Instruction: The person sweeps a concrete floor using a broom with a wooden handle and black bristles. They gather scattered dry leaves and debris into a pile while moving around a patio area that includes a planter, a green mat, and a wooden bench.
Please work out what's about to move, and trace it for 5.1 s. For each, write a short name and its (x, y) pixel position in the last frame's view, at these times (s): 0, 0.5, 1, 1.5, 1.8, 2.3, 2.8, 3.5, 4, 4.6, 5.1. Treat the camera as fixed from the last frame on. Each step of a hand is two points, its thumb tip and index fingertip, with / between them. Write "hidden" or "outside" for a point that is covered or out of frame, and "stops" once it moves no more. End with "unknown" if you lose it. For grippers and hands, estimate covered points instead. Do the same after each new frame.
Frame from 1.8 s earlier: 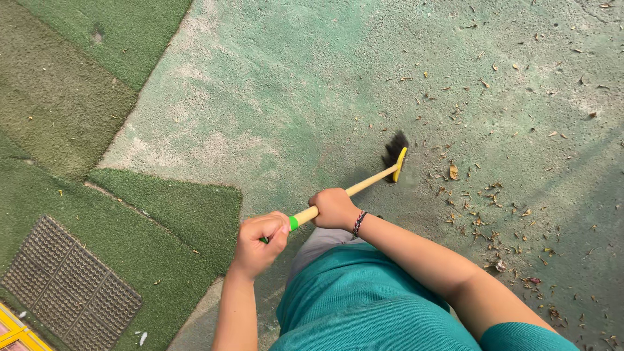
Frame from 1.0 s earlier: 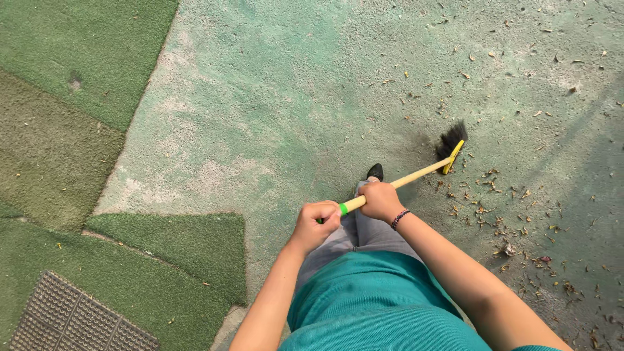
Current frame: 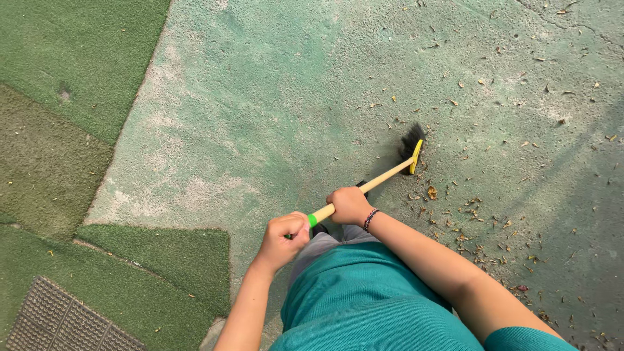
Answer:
wooden-handled broom with black bristles: (382, 177) (329, 168) (395, 152) (328, 89) (360, 95) (403, 73) (368, 45) (419, 15) (396, 23) (482, 26) outside
left hand: (310, 227)/(294, 234) (358, 231)/(342, 236) (330, 196)/(317, 200) (316, 139)/(295, 141) (340, 137)/(325, 136) (314, 75)/(295, 74) (373, 80)/(355, 75) (362, 11)/(337, 12) (412, 66)/(397, 62) (408, 13)/(386, 18) outside
right hand: (332, 215)/(333, 210) (322, 217)/(320, 209) (344, 191)/(348, 188) (298, 140)/(305, 138) (326, 138)/(334, 139) (330, 116)/(343, 109) (339, 101)/(341, 98) (351, 80)/(353, 74) (365, 72)/(374, 77) (398, 55)/(407, 65) (370, 8)/(378, 10)

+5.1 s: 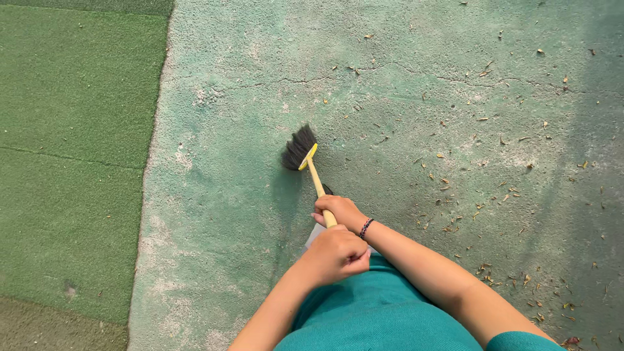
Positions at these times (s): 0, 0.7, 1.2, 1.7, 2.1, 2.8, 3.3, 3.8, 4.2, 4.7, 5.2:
wooden-handled broom with black bristles: (315, 177) (373, 159) (305, 132) (363, 116) (309, 71) (381, 78) (334, 51) (422, 63) outside outside outside
left hand: (368, 258)/(355, 260) (298, 171)/(283, 181) (320, 178)/(304, 179) (298, 147)/(280, 152) (292, 109)/(269, 112) (312, 90)/(294, 98) (360, 87)/(339, 90) (352, 77)/(337, 85) outside (338, 3)/(321, 3) outside
right hand: (313, 216)/(321, 214) (320, 180)/(326, 178) (299, 173)/(304, 173) (316, 157)/(324, 153) (282, 127)/(294, 130) (324, 122)/(329, 123) (318, 106)/(329, 110) (361, 103)/(371, 109) (318, 53)/(334, 59) (308, 41)/(311, 40) (319, 7)/(332, 12)

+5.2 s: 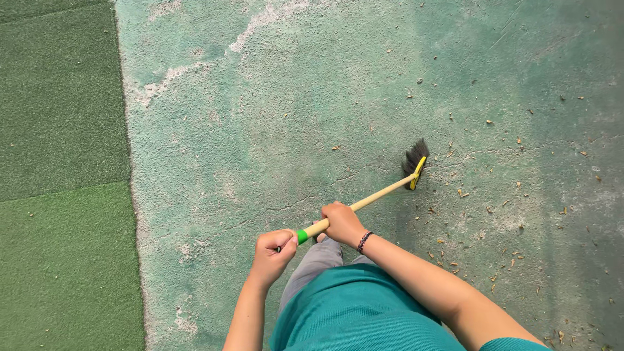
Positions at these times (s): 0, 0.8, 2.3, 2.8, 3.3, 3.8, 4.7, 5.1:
wooden-handled broom with black bristles: (376, 195) (356, 190) (373, 136) (357, 125) (383, 102) (265, 69) (314, 5) (366, 31)
left hand: (297, 238)/(284, 250) (334, 242)/(319, 246) (305, 159)/(291, 170) (370, 165)/(356, 168) (330, 128)/(314, 138) (306, 91)/(291, 94) (288, 10)/(266, 5) (372, 36)/(358, 35)
right hand: (314, 224)/(326, 221) (327, 223)/(336, 222) (324, 176)/(327, 174) (338, 168)/(344, 168) (332, 147)/(340, 148) (269, 128)/(278, 121) (282, 67)/(295, 70) (343, 82)/(350, 85)

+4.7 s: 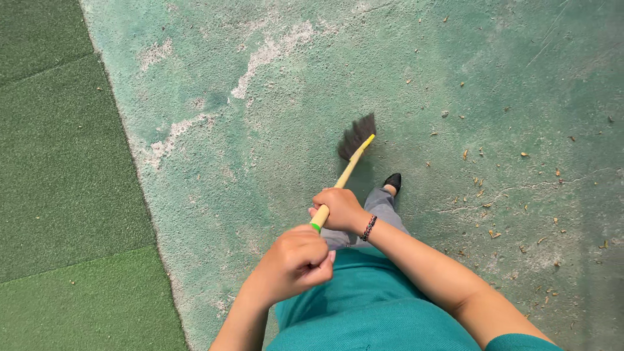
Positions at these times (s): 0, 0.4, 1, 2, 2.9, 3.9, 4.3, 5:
wooden-handled broom with black bristles: (346, 174) (400, 157) (467, 128) (506, 48) (509, 30) outside outside outside
left hand: (330, 257)/(306, 263) (417, 213)/(401, 213) (457, 185)/(433, 188) (482, 64)/(449, 65) outside outside outside outside
right hand: (310, 212)/(324, 212) (372, 191)/(380, 192) (400, 171)/(410, 172) (416, 92)/(426, 92) (412, 62)/(420, 65) (434, 10)/(442, 14) (446, 8)/(455, 16) outside

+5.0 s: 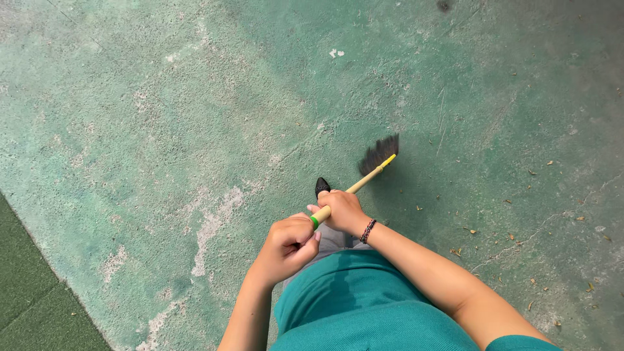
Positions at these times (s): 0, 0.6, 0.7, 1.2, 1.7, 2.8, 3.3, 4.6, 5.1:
wooden-handled broom with black bristles: (362, 181) (281, 135) (299, 137) (370, 123) (383, 84) (487, 61) (556, 67) outside outside
left hand: (319, 237)/(298, 245) (308, 183)/(297, 186) (311, 186)/(297, 187) (305, 136)/(286, 140) (402, 136)/(388, 133) (506, 128)/(482, 121) (516, 37)/(497, 29) outside outside
right hand: (308, 209)/(328, 214) (281, 164)/(285, 171) (290, 174)/(300, 173) (314, 144)/(331, 148) (356, 127)/(364, 130) (435, 110)/(444, 117) (466, 84)/(472, 92) outside/(522, 3) (528, 23)/(536, 33)

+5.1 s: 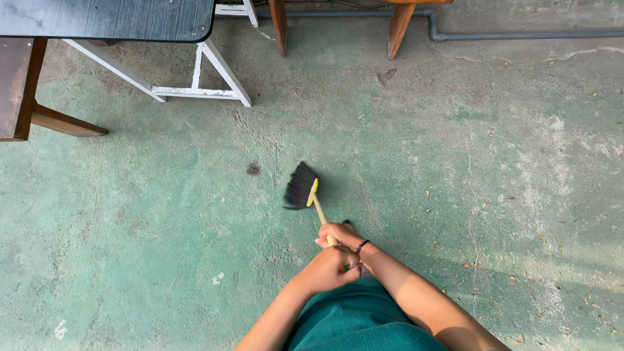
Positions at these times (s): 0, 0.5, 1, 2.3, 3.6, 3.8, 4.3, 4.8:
wooden-handled broom with black bristles: (319, 210) (380, 182) (321, 147) (267, 109) (354, 30) (372, 11) outside (392, 14)
left hand: (358, 273)/(349, 274) (340, 238)/(320, 241) (358, 210)/(349, 211) (284, 146)/(275, 148) (328, 51)/(315, 54) (315, 14)/(303, 17) outside outside
right hand: (317, 242)/(330, 241) (333, 218)/(341, 220) (317, 186)/(328, 187) (266, 149)/(277, 147) (322, 74)/(333, 76) (323, 51)/(334, 53) (303, 26)/(315, 25) (343, 44)/(350, 45)

